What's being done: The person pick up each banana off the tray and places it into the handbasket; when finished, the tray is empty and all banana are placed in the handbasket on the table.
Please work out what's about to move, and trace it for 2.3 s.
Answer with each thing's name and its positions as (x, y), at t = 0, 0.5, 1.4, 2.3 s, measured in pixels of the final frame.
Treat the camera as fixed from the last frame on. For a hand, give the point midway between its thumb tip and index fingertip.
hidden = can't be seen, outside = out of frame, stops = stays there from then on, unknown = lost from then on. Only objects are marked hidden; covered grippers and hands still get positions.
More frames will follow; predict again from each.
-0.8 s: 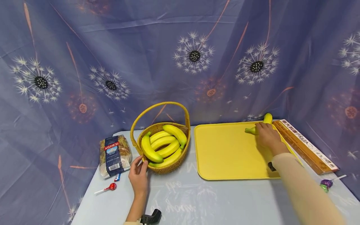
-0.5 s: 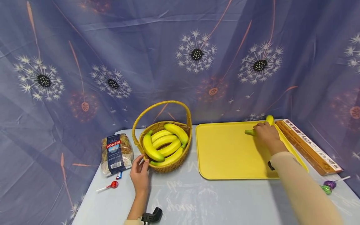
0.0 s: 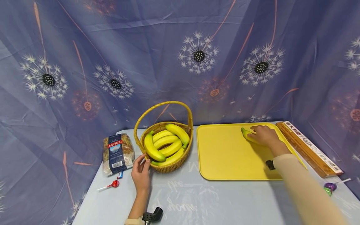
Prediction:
yellow banana: (253, 137) (254, 142) (199, 142) (167, 141)
right hand: (251, 134) (252, 140) (193, 136) (161, 127)

